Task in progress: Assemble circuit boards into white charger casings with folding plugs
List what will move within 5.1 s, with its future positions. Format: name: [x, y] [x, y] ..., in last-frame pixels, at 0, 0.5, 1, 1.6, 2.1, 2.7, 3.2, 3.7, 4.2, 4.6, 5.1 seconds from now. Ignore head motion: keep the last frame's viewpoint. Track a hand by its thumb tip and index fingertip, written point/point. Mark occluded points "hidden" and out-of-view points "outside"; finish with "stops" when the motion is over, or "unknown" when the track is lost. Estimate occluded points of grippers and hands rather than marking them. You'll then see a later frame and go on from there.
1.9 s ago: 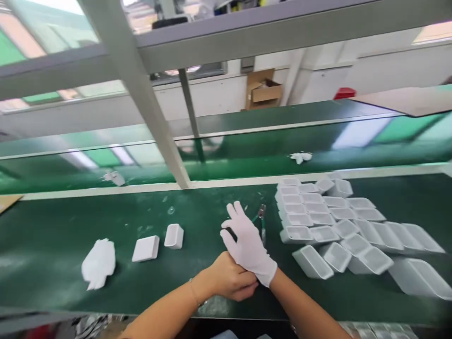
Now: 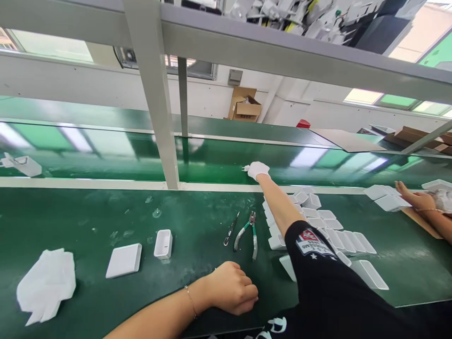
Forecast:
circuit board with white plug: [246, 169] [220, 212] [218, 211] [302, 196] [335, 221] [308, 283] [300, 292] [304, 295] [307, 299] [306, 297] [305, 293]
white charger casing: [277, 243] [277, 243] [277, 243] [277, 243] [282, 237] [265, 268] [276, 278] [282, 284] [284, 286] [283, 285] [280, 281]
left hand: [253, 302]/[241, 302] [259, 312]/[245, 312] [256, 307]/[243, 308] [251, 280]/[247, 286] [277, 246]/[272, 238] [267, 277]/[254, 286] [281, 285]/[267, 300] [280, 290]/[271, 306] [287, 295]/[275, 310] [287, 294]/[274, 310] [282, 288]/[272, 305]
right hand: [245, 174]/[250, 170] [240, 209]/[241, 208] [220, 222]/[215, 204] [301, 190]/[285, 194] [335, 229]/[324, 211] [311, 305]/[314, 281] [320, 322]/[314, 306] [329, 333]/[317, 310] outside/[318, 315] [331, 338]/[317, 314] [331, 328]/[309, 305]

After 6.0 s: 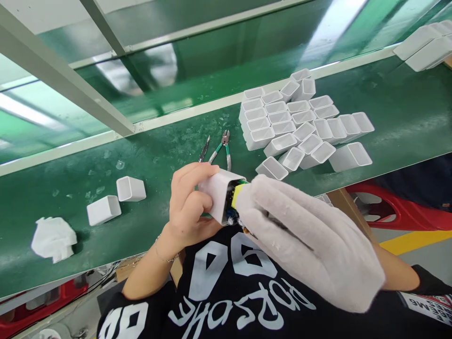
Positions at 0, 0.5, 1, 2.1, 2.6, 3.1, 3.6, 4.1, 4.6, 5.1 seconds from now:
circuit board with white plug: [237, 201] [235, 198] [229, 202] [165, 214] [164, 220] [168, 218] [172, 216] [182, 212] [176, 208] [178, 209]
white charger casing: [222, 196] [222, 195] [215, 197] [166, 213] [165, 218] [168, 218] [164, 209] [170, 211] [163, 207] [164, 206]
left hand: [233, 201]/[205, 219] [231, 200]/[205, 217] [229, 206]/[201, 215] [172, 232]/[145, 206] [171, 238]/[135, 218] [177, 226]/[136, 213] [177, 214]/[124, 246] [184, 214]/[132, 256] [180, 212]/[121, 235] [178, 210]/[131, 243]
right hand: [263, 232]/[238, 213] [257, 227]/[236, 211] [250, 216]/[232, 148] [222, 197]/[198, 191] [221, 195]/[204, 202] [222, 195]/[200, 192] [191, 205]/[195, 213] [195, 206]/[212, 218] [190, 206]/[189, 211] [191, 196]/[203, 211]

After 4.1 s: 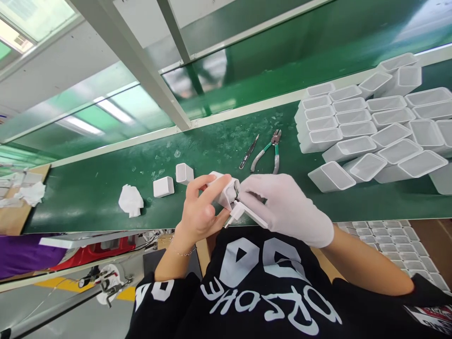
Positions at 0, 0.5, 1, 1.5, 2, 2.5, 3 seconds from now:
left hand: [231, 200]/[213, 211] [229, 197]/[205, 194] [227, 196]/[210, 202] [235, 201]/[209, 195] [242, 209]/[202, 194] [240, 207]/[203, 193] [243, 214]/[199, 190]
right hand: [245, 194]/[259, 208] [241, 193]/[237, 198] [243, 184]/[250, 201] [245, 192]/[257, 203] [246, 184]/[251, 187] [226, 181]/[217, 187] [230, 176]/[219, 192]

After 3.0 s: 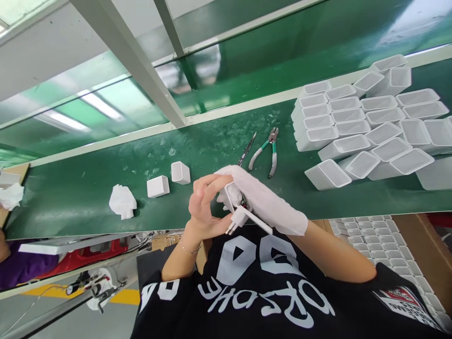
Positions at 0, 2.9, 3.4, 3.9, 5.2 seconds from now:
circuit board with white plug: [236, 200] [230, 210] [225, 203] [228, 211] [225, 206]
white charger casing: [232, 196] [237, 210] [230, 219] [230, 219] [230, 206]
right hand: [231, 175]/[218, 192] [231, 182]/[227, 193] [229, 190]/[252, 197] [238, 191]/[256, 208] [223, 192]/[214, 186]

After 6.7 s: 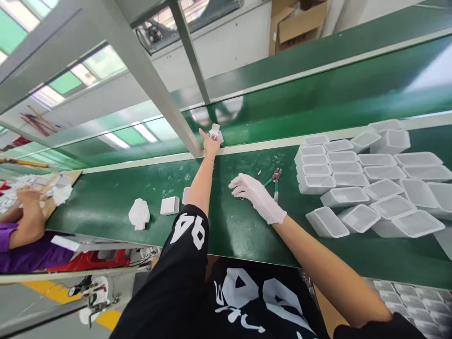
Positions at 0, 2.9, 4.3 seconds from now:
white charger casing: [169, 205] hidden [221, 180]
white charger casing: [186, 195] [230, 179] [230, 182]
right hand: [237, 174]/[233, 185] [229, 191]/[230, 190] [235, 188]/[233, 178]

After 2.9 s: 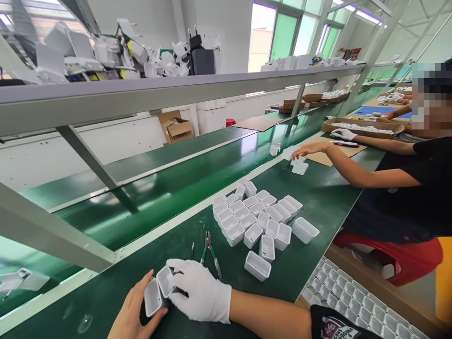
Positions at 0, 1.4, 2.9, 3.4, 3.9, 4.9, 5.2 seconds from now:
white charger casing: hidden [155, 295] hidden hidden [125, 292] [130, 290] [128, 302]
white charger casing: [166, 281] [170, 286] [152, 280] [146, 277] [143, 275] [150, 273] [147, 283]
row of white charger casings: [229, 223] [229, 223] hidden [174, 230] [172, 254] [175, 257] [175, 267]
right hand: [169, 300]/[170, 297] [175, 291]/[169, 277] unknown

